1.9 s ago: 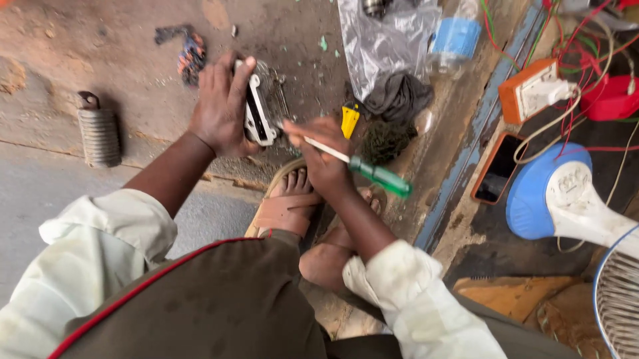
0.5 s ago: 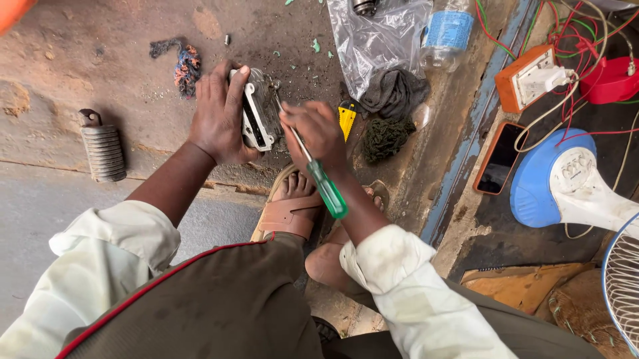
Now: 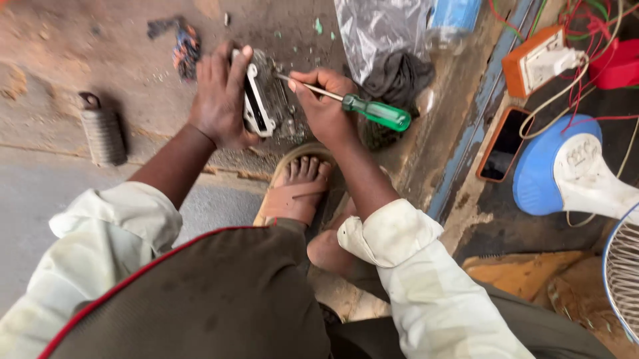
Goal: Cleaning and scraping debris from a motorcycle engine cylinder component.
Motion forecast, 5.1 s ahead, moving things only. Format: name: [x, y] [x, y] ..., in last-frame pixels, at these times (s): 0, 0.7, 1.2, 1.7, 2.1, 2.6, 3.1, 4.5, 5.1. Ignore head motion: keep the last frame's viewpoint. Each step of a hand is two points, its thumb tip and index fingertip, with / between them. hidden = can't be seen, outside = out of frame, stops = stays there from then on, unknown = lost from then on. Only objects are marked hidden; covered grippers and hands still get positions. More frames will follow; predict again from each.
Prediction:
green-handled screwdriver: [344, 100] [352, 80] [346, 123] [346, 83] [346, 98] [349, 103] [346, 91] [336, 93] [358, 124]
left hand: [260, 134]/[248, 52] [257, 142]/[251, 59] [258, 122]/[242, 43] [256, 132]/[243, 55] [254, 138]/[243, 59] [255, 128]/[245, 49] [255, 133]/[242, 54] [252, 121]/[235, 42] [253, 123]/[237, 46]
right hand: [297, 87]/[300, 85] [294, 83]/[294, 86] [290, 90]/[290, 93] [286, 95]/[287, 98] [291, 92]/[291, 96] [283, 96]/[288, 104] [285, 94]/[288, 100] [283, 108]/[290, 109] [296, 111]/[293, 115]

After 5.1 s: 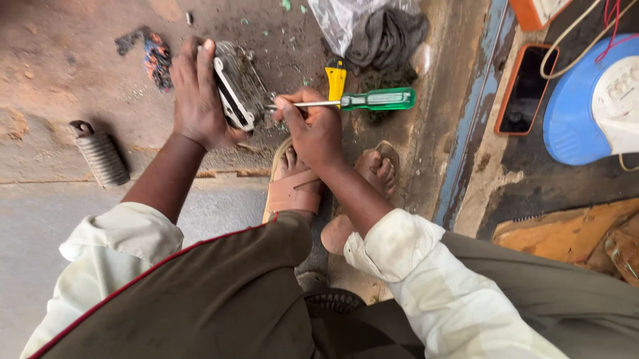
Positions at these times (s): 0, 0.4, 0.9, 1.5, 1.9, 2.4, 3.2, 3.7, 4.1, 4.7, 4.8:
metal engine cylinder block: [238, 87] [238, 86] [237, 88] [236, 88] [210, 87] [227, 105] [244, 97] [253, 97] [267, 85] [264, 91] [262, 90]
green-handled screwdriver: [341, 104] [338, 91] [331, 86] [327, 91] [387, 52] [387, 46] stops
yellow utility knife: [335, 88] [335, 88] [335, 88] [335, 88] [335, 88] [331, 107] [330, 101] [299, 124] [291, 131] [294, 137] [285, 139]
left hand: [243, 120]/[204, 44] [243, 117]/[203, 47] [243, 124]/[202, 48] [243, 122]/[201, 46] [250, 129]/[181, 76] [209, 80]/[185, 49] [237, 85]/[221, 52] [238, 51]/[240, 51] [242, 53]/[243, 56] [240, 68]/[242, 41] [244, 76]/[242, 44]
right hand: [278, 101]/[276, 105] [273, 103]/[275, 107] [272, 97]/[276, 104] [269, 98]/[276, 104] [339, 90]/[348, 99] [343, 136]/[324, 120] [321, 110]/[332, 90] [292, 100]/[287, 95] [290, 87]/[295, 69] [285, 90]/[288, 92] [272, 100]/[275, 99]

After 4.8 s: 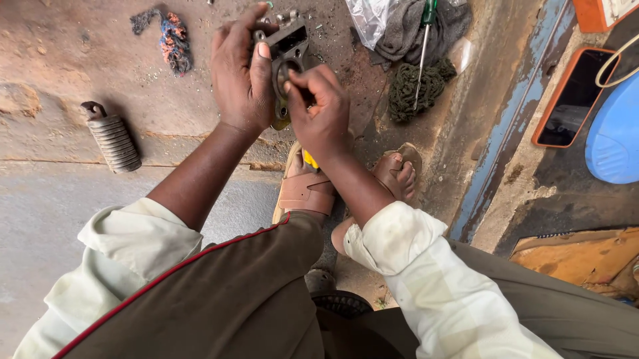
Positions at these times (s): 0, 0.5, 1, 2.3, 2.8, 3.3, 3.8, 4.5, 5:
metal engine cylinder block: [284, 68] [277, 68] [277, 68] [275, 69] [261, 56] [274, 62] [276, 63] [302, 79] [283, 93]
yellow utility knife: [305, 125] [299, 109] [311, 106] [322, 93] [304, 96] [319, 79] [314, 106] [328, 129] [293, 152]
left hand: [265, 49]/[265, 14] [256, 54]/outside [256, 57]/outside [291, 118]/[234, 37] [289, 119]/[233, 39] [288, 122]/[233, 36] [301, 118]/[238, 40] [312, 140]/[267, 57] [300, 161]/[250, 70]
right hand: [293, 80]/[296, 79] [279, 64]/[281, 67] [296, 44]/[297, 49] [281, 43]/[284, 43] [271, 47]/[275, 48] [295, 33]/[299, 37] [282, 64]/[290, 59] [322, 70]/[324, 65] [296, 87]/[304, 79]

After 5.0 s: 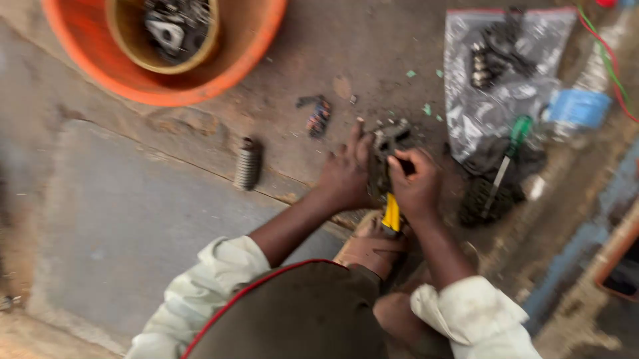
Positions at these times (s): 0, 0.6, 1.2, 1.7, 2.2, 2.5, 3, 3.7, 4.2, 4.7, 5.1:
metal engine cylinder block: [388, 160] [387, 148] [385, 149] [389, 148] [393, 148] [394, 148] [394, 146] [394, 147] [395, 144] [394, 146] [393, 151]
yellow utility knife: [391, 199] [406, 196] [408, 197] [423, 200] [396, 219] [381, 221] [387, 220] [385, 223] [388, 217] [407, 212] [390, 208]
left hand: [380, 212]/[372, 137] [373, 198]/[367, 126] [374, 199]/[365, 128] [375, 192]/[368, 123] [372, 196]/[377, 116] [374, 188]/[389, 113] [375, 182]/[387, 106] [376, 180]/[387, 105] [374, 189]/[386, 112] [379, 181]/[389, 110] [378, 184]/[390, 114]
right hand: [398, 158]/[406, 155] [405, 153]/[409, 149] [393, 156]/[399, 149] [419, 158]/[422, 159] [405, 179]/[411, 172] [400, 179]/[405, 175] [399, 173]/[404, 172] [392, 176]/[397, 175] [394, 179]/[399, 179] [407, 177]/[411, 164] [398, 184]/[407, 171]

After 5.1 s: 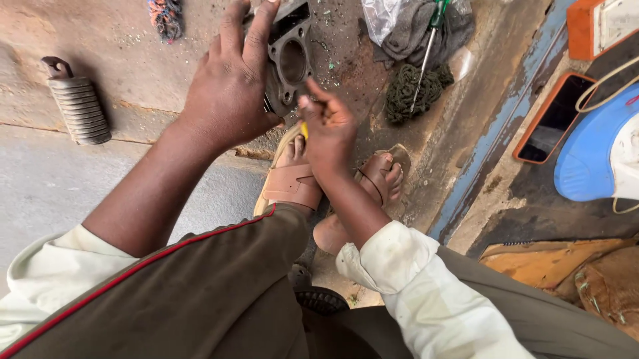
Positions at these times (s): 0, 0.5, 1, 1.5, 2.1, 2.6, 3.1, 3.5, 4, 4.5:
metal engine cylinder block: [288, 56] [288, 56] [288, 54] [285, 60] [278, 58] [282, 61] [289, 49] [291, 53] [292, 53] [288, 40]
yellow utility knife: [306, 132] [301, 129] [307, 132] [331, 132] [383, 34] [391, 94] [294, 151] [301, 154] [291, 159] [294, 141]
left hand: [282, 107]/outside [284, 110]/outside [282, 108]/outside [275, 108]/outside [279, 105]/outside [283, 112]/[265, 10] [283, 110]/outside [280, 103]/outside [283, 95]/outside [287, 89]/outside
right hand: [307, 100]/[315, 81] [296, 100]/[301, 79] [296, 96]/[301, 79] [312, 80]/[315, 60] [305, 58]/[297, 47] [313, 70]/[314, 57] [297, 98]/[307, 89] [306, 87]/[314, 84] [301, 89]/[305, 88] [291, 94]/[300, 91]

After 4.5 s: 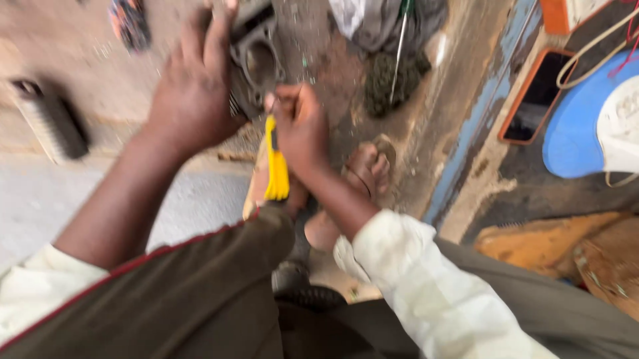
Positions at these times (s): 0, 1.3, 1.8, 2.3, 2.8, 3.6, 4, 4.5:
metal engine cylinder block: [255, 58] [253, 69] [255, 75] [251, 61] [254, 75] [256, 84] [258, 95] [257, 85]
yellow utility knife: [275, 155] [296, 155] [299, 164] [308, 123] [305, 120] [304, 134] [313, 141] [327, 165]
left hand: [260, 105]/[225, 8] [250, 117]/[225, 16] [242, 123]/[226, 19] [248, 122]/[216, 16] [255, 130]/[225, 27] [249, 132]/[214, 26] [256, 124]/[216, 23] [254, 119]/[213, 15]
right hand: [267, 109]/[277, 105] [286, 98]/[292, 93] [290, 98]/[295, 96] [298, 80]/[299, 72] [290, 67]/[292, 60] [293, 69]/[293, 60] [287, 76]/[288, 62] [301, 74]/[300, 57]

